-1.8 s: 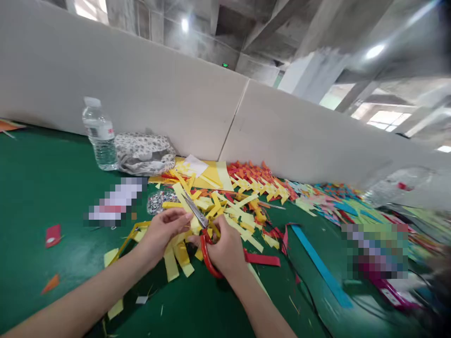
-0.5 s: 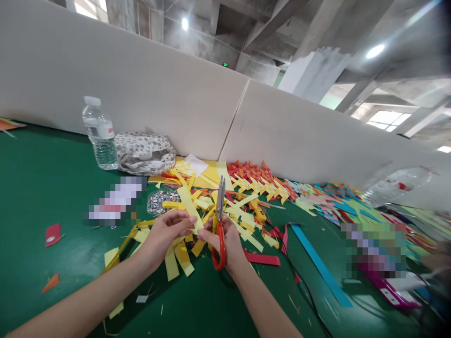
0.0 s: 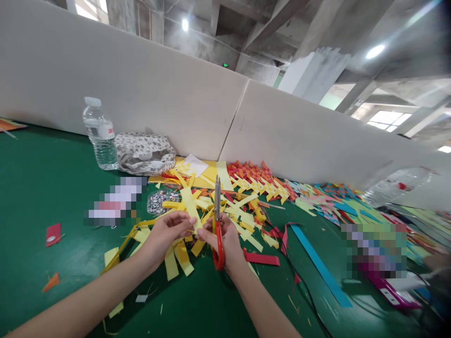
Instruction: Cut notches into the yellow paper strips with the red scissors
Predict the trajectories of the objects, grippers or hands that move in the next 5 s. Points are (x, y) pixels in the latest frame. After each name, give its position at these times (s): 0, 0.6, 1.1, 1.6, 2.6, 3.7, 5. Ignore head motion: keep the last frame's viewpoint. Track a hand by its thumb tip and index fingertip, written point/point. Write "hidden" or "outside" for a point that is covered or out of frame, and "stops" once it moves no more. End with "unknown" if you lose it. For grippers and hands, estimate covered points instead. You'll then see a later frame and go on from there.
red-handled scissors: (218, 224) (226, 221) (232, 218) (237, 216) (247, 212) (234, 217) (234, 217)
pale yellow paper strip: (191, 208) (197, 230) (196, 231) (200, 230) (213, 227) stops
left hand: (195, 222)/(192, 219) (197, 234)/(197, 231) (201, 228)/(203, 234) (202, 231)/(205, 227) (204, 240)/(202, 241) (204, 237)/(199, 239) (204, 234)/(201, 234)
right hand: (199, 232)/(209, 222) (206, 224)/(214, 219) (213, 218)/(225, 216) (219, 214)/(230, 213) (229, 210)/(241, 210) (213, 218)/(227, 214) (213, 219)/(226, 215)

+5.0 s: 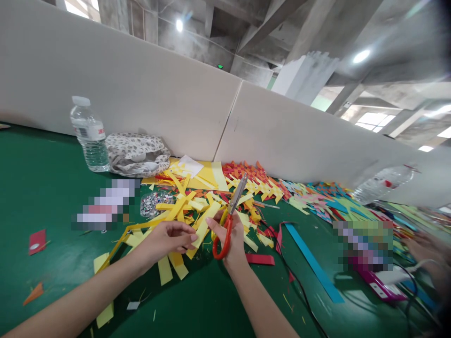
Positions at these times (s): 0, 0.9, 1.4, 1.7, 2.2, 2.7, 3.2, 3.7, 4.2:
red-handled scissors: (228, 217) (223, 217) (233, 213) (234, 213) (222, 219) (198, 235) stops
pale yellow paper strip: (204, 228) (200, 228) (203, 236) (204, 236) (193, 252) (185, 221) (184, 220) (184, 219) (184, 225)
left hand: (198, 236)/(196, 235) (200, 244)/(195, 244) (199, 253)/(196, 254) (198, 253)/(197, 255) (197, 240)/(196, 238) (180, 210)/(178, 211) (181, 211)/(179, 212) (180, 211)/(175, 213) (181, 214)/(177, 216)
right hand: (207, 220)/(220, 215) (201, 224)/(215, 218) (214, 214)/(226, 212) (215, 214)/(227, 211) (200, 224)/(214, 218) (187, 244)/(201, 224) (187, 243)/(201, 231) (190, 242)/(204, 236) (189, 245)/(201, 230)

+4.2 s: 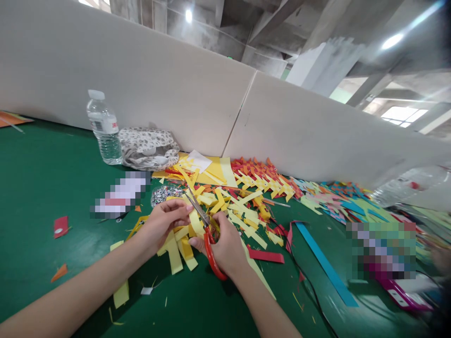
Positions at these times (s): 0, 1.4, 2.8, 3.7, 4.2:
red-handled scissors: (209, 230) (217, 223) (234, 213) (231, 214) (230, 214)
pale yellow paper strip: (195, 219) (196, 226) (192, 230) (199, 237) (201, 241)
left hand: (192, 208)/(188, 210) (195, 211)/(191, 212) (198, 220)/(200, 215) (204, 226)/(203, 224) (205, 228)/(204, 230)
right hand: (199, 239)/(211, 225) (202, 230)/(215, 228) (213, 221)/(226, 212) (210, 222)/(223, 214) (208, 224)/(222, 215)

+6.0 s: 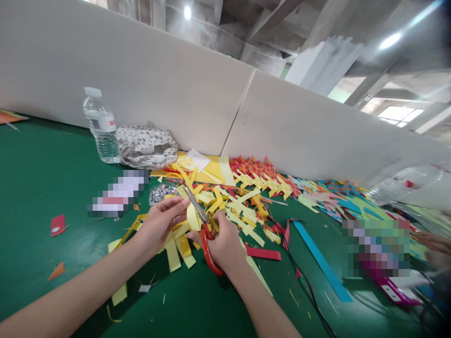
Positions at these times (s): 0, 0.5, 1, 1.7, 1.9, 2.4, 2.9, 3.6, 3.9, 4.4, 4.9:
red-handled scissors: (206, 226) (207, 226) (208, 226) (213, 221) (219, 220) (217, 218) (219, 218) (207, 225) (207, 226) (207, 227) (220, 220)
left hand: (190, 202)/(188, 202) (191, 205)/(191, 204) (193, 207)/(191, 206) (195, 212)/(194, 210) (193, 210)/(191, 208) (192, 207)/(192, 206) (197, 217)/(194, 213) (191, 204)/(187, 204) (192, 206)/(188, 205) (191, 205)/(188, 203) (193, 210)/(189, 207)
right hand: (198, 233)/(212, 226) (199, 233)/(212, 226) (198, 233)/(212, 225) (200, 230)/(214, 226) (198, 228)/(212, 219) (196, 230)/(211, 219) (199, 225)/(213, 217) (198, 235)/(209, 218) (198, 234)/(210, 223) (198, 234)/(213, 227) (203, 224)/(211, 220)

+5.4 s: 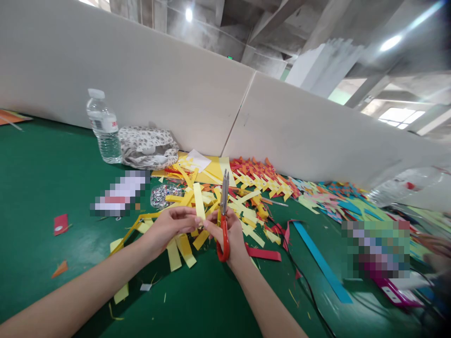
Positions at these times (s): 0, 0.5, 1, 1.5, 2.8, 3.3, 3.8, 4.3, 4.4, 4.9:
red-handled scissors: (223, 216) (211, 222) (207, 225) (207, 225) (207, 223) (208, 223) (218, 220) (208, 222) stops
pale yellow paper strip: (199, 202) (184, 187) (184, 187) (185, 187) (188, 192) (191, 197) (186, 191) (180, 187) (177, 187) (171, 184)
left hand: (199, 219)/(197, 212) (190, 205)/(187, 201) (191, 205)/(190, 204) (192, 206)/(190, 204) (193, 209)/(192, 207) (196, 212)/(195, 210) (192, 208)/(190, 205) (191, 206)/(185, 201) stops
right hand: (204, 222)/(215, 215) (202, 230)/(214, 217) (198, 233)/(210, 221) (197, 232)/(212, 227) (201, 230)/(212, 228) (202, 229)/(213, 227) (206, 219)/(212, 221) (203, 228)/(214, 217) (202, 229)/(213, 217) (201, 231)/(212, 218)

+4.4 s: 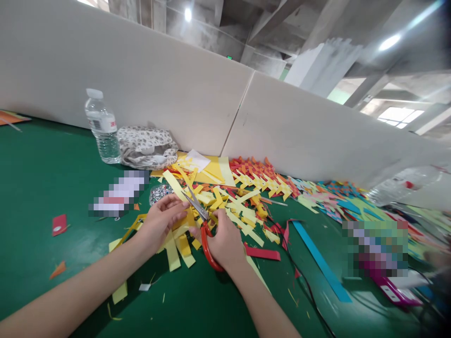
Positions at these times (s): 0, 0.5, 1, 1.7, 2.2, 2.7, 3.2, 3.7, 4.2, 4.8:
red-handled scissors: (206, 223) (206, 225) (207, 224) (206, 224) (208, 222) (226, 213) (235, 211) (246, 210) (243, 206) (237, 205)
pale yellow paper strip: (176, 187) (170, 184) (170, 186) (173, 183) (176, 183) (207, 216) (211, 224) (220, 218) (233, 205) (248, 196)
left hand: (189, 204)/(183, 199) (190, 204)/(185, 200) (190, 206)/(185, 201) (188, 203)/(183, 201) (189, 205)/(184, 202) (205, 239)/(202, 233) (206, 248)/(204, 244) (203, 228)/(200, 222) (197, 218)/(192, 211) (202, 227)/(203, 225)
right hand: (201, 229)/(212, 217) (200, 231)/(211, 218) (201, 231)/(211, 219) (202, 231)/(211, 225) (200, 229)/(214, 229) (208, 217)/(217, 213) (218, 212)/(227, 209) (230, 206)/(237, 207) (233, 207)/(239, 207) (232, 207)/(242, 209)

